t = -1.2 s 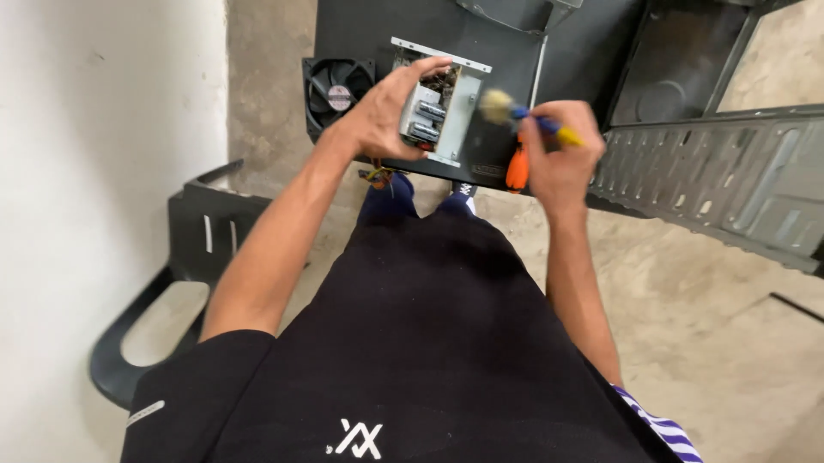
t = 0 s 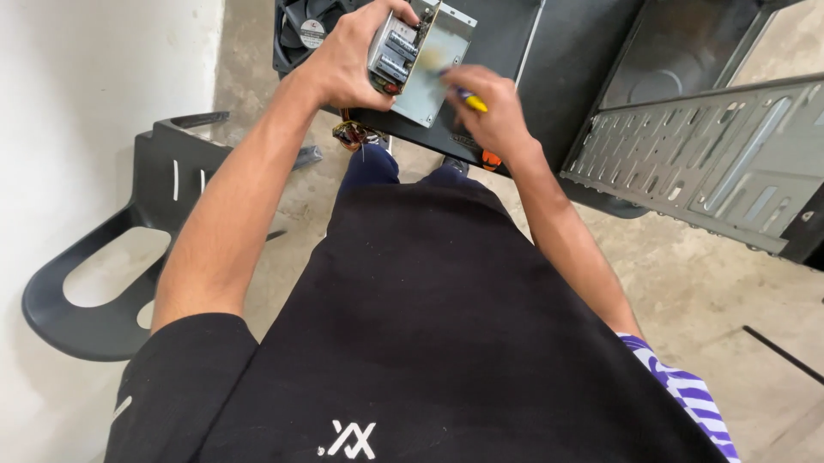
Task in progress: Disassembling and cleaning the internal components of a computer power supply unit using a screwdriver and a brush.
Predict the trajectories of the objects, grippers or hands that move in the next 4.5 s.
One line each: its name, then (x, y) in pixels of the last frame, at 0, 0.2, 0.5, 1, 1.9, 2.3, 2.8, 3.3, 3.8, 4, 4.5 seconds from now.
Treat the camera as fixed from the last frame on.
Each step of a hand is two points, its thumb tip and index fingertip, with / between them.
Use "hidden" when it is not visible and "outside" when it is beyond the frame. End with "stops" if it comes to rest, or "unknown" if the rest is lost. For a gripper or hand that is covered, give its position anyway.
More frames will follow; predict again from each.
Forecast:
small brush with blue and yellow handle: (458, 87) (448, 77) (436, 83) (459, 63) (484, 71) (476, 73) (471, 71) (476, 61) (483, 53) (485, 74) (473, 90)
power supply circuit board with capacitors: (398, 54) (396, 54) (396, 56) (409, 59) (401, 42) (391, 44) (394, 39) (400, 37) (421, 45) (433, 48) (433, 53)
left hand: (394, 94)/(412, 22) (394, 97)/(412, 26) (398, 98)/(411, 28) (401, 105)/(418, 35) (381, 92)/(401, 8) (384, 83)/(390, 8) (402, 68)/(396, 3) (399, 80)/(399, 2) (413, 85)/(423, 3) (419, 101)/(436, 10) (409, 100)/(440, 21)
right hand: (448, 92)/(442, 79) (443, 74)/(427, 57) (421, 89)/(410, 91) (435, 56)/(435, 51) (468, 68)/(463, 66) (444, 75)/(444, 77) (444, 64)/(444, 65) (458, 58)/(457, 60) (485, 48)/(478, 42) (476, 66)/(468, 63) (467, 89)/(457, 90)

